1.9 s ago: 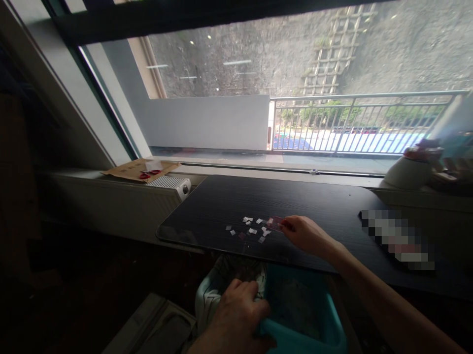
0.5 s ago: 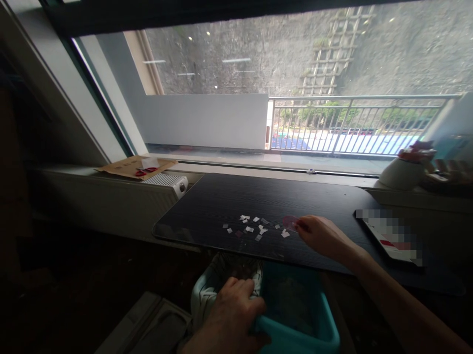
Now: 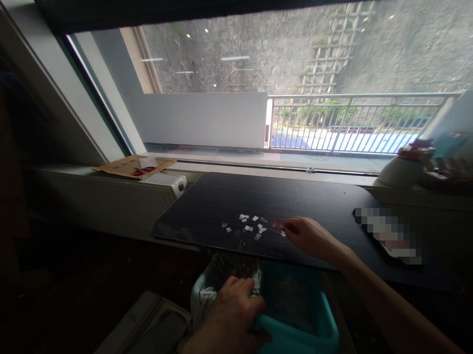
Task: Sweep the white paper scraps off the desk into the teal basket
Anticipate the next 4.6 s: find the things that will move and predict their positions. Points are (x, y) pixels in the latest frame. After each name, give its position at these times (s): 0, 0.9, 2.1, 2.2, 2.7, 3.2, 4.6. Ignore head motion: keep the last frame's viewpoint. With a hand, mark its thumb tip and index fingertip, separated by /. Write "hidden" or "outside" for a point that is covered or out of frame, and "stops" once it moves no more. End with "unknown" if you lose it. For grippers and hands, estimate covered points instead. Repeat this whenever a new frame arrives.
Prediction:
pink translucent ruler: (279, 225) (277, 224) (294, 232) (295, 237) (305, 260) (309, 267) (308, 258)
square white paper scrap: (284, 234) (284, 234) (284, 235) (285, 243) (294, 261) hidden hidden
triangular white paper scrap: (262, 230) (268, 228) (277, 233) stops
left hand: (265, 346)/(259, 319) (264, 348)/(259, 320) (266, 347)/(261, 320) (268, 347)/(263, 320) (256, 333)/(252, 317) (259, 333)/(255, 315) (261, 332)/(258, 314)
right hand: (286, 227)/(291, 238) (285, 227)/(290, 238) (302, 236)/(306, 246) (304, 237)/(305, 247) (316, 258)/(314, 268) (322, 267)/(320, 278) (320, 259)/(320, 271)

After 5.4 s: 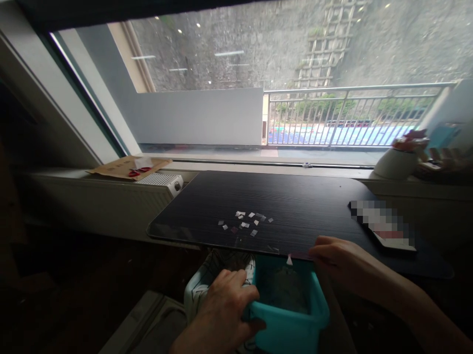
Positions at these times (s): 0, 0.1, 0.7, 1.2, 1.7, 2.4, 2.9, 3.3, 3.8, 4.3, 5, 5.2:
pink translucent ruler: (303, 257) (302, 263) (262, 231) (270, 227) (269, 222) (263, 249) (255, 254) (242, 228) (235, 243) (231, 231) (226, 220) (224, 234)
teal plastic basket: (288, 300) (288, 300) (302, 304) (302, 304) (301, 302) (302, 303) (300, 306) (288, 300) (286, 302) (283, 299) (278, 296) (271, 294)
bin lined with a patterned white bag: (214, 277) (214, 277) (225, 280) (226, 277) (225, 277) (225, 280) (224, 280) (217, 280) (212, 279) (210, 280) (204, 279) (197, 280)
grayish paper scrap: (221, 223) (221, 223) (221, 223) (221, 223) (221, 223) (221, 223) (221, 223) (221, 223) (221, 223) (221, 223) (220, 225) (214, 234)
small white paper scrap: (225, 227) (225, 227) (225, 227) (225, 227) (225, 227) (225, 227) (225, 227) (225, 227) (225, 227) (221, 238) hidden hidden
left hand: (256, 330)/(252, 313) (258, 330)/(254, 312) (273, 345)/(263, 318) (270, 346)/(263, 318) (270, 343)/(259, 316) (271, 346)/(263, 316) (270, 346)/(263, 315) (262, 347)/(255, 317) (260, 339)/(254, 313) (257, 337)/(250, 311) (253, 330)/(245, 304) (249, 326)/(241, 300)
right hand: (315, 257)/(318, 271) (318, 262)/(323, 278) (271, 236)/(265, 237) (279, 231)/(274, 232) (280, 225)/(275, 226) (275, 248)/(270, 252) (267, 252)/(263, 259) (251, 230)/(249, 235) (245, 240)/(242, 246) (240, 231)/(237, 235) (233, 220)/(232, 226) (235, 234)/(233, 240)

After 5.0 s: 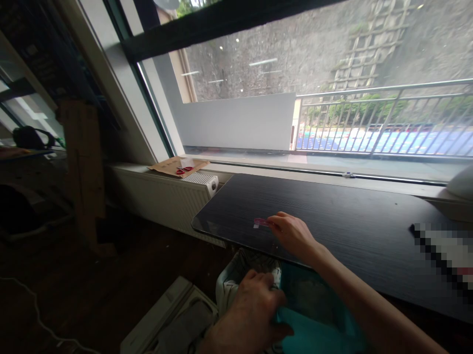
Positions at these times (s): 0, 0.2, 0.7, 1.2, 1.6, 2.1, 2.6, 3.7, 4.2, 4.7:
pink translucent ruler: (262, 222) (261, 236) (256, 228) (256, 250) (295, 227) (293, 226) (288, 224) (284, 221) (294, 228) (302, 228)
teal plastic basket: (319, 315) (311, 310) (305, 308) (309, 315) (323, 316) stops
grayish paper scrap: (256, 226) (251, 234) (249, 236) hidden hidden hidden hidden hidden hidden hidden
left hand: (291, 344)/(282, 312) (286, 337)/(277, 308) (281, 331)/(273, 306) (285, 339)/(277, 310) (293, 352)/(284, 321) stops
right hand: (270, 223)/(268, 229) (273, 238)/(269, 243) (266, 230)/(262, 234) (270, 249)/(266, 254) (304, 233)/(299, 233) (301, 230)/(303, 239) (297, 228)/(299, 237) (290, 221)/(293, 230) (300, 228)/(303, 238) (309, 230)/(314, 240)

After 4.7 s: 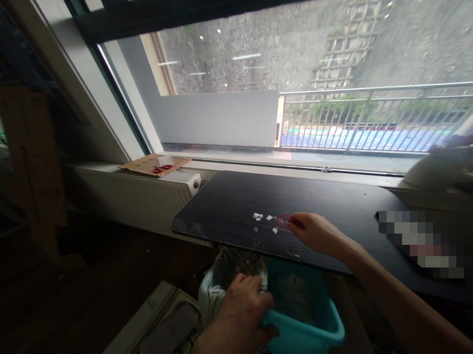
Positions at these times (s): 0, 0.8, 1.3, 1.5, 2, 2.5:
pink translucent ruler: (282, 222) (274, 212) (293, 255) (272, 215) (279, 226) (297, 265)
narrow white paper scrap: (258, 215) (258, 215) (258, 215) (258, 215) (272, 235) hidden
right hand: (289, 224)/(294, 233) (282, 217)/(285, 226) (299, 252)/(309, 265) (278, 219)/(283, 231) (285, 229)/(290, 239) (306, 262)/(315, 274)

